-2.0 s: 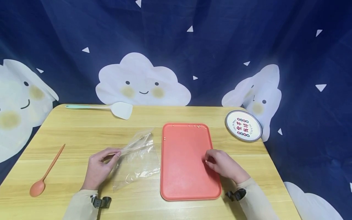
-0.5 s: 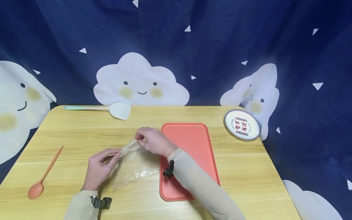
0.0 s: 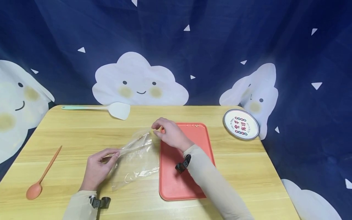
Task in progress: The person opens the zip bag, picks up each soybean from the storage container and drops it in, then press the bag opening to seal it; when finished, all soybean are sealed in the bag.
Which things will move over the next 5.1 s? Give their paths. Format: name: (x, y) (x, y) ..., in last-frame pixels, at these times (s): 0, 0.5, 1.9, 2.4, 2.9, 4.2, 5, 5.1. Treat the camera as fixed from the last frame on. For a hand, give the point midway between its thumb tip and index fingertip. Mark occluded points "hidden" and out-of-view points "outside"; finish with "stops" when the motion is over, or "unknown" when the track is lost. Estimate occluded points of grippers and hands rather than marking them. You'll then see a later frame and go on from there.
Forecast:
small pale soybean: (163, 137) (163, 137) (163, 139) (165, 138) (150, 131) hidden hidden hidden
right hand: (151, 131) (161, 137) (163, 141) (164, 138) (149, 132) (162, 134) (161, 140) (161, 139)

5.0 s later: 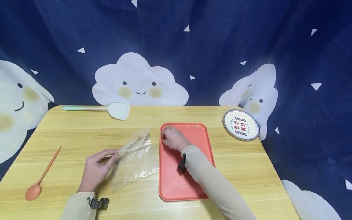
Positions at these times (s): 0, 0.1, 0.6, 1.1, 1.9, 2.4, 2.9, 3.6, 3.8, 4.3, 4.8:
small pale soybean: hidden hidden hidden hidden (171, 126) (171, 126) (171, 126) (171, 126) (171, 126) (169, 127) (146, 135)
right hand: (161, 140) (161, 140) (163, 140) (156, 136) (133, 142) (145, 131) (168, 126) (169, 128) (171, 129) (166, 128) (145, 135)

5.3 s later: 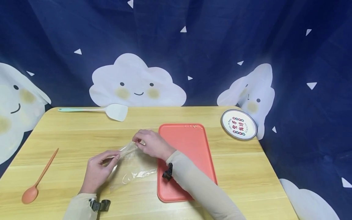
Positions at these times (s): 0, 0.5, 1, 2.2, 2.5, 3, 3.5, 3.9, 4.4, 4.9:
small pale soybean: (185, 126) (185, 126) (185, 126) (184, 127) (180, 126) (158, 130) hidden hidden hidden hidden
right hand: (133, 143) (152, 130) (182, 125) (184, 129) (179, 128) (156, 132) (135, 141) (138, 141) (165, 128) (187, 127)

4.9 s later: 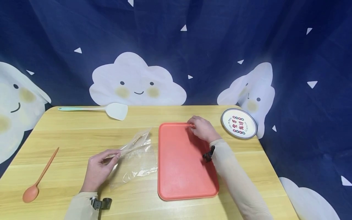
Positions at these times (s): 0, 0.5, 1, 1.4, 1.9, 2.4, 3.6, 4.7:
small pale soybean: (190, 125) (190, 125) (190, 125) (189, 126) (176, 126) (145, 136) hidden hidden
right hand: (187, 126) (189, 126) (190, 127) (188, 125) (174, 128) (143, 137) (187, 123) (195, 129)

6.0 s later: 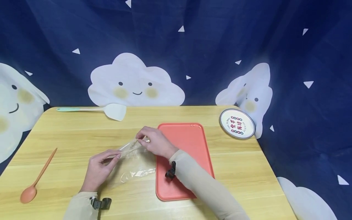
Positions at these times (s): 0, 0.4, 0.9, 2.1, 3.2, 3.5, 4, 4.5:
small pale soybean: (192, 126) (192, 126) hidden (193, 125) (167, 126) (146, 136) (136, 143) hidden
right hand: (135, 141) (139, 140) (175, 124) (193, 127) (166, 127) (145, 137) (135, 143) (160, 126)

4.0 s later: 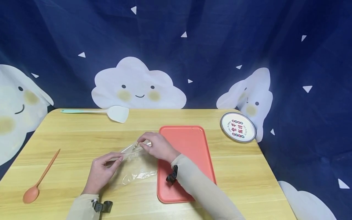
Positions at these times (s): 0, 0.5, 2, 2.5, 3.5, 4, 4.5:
small pale soybean: (194, 128) (194, 128) (192, 127) (179, 127) (139, 143) hidden hidden
right hand: (138, 144) (162, 128) (192, 131) (177, 128) (137, 143) (162, 130) (196, 127)

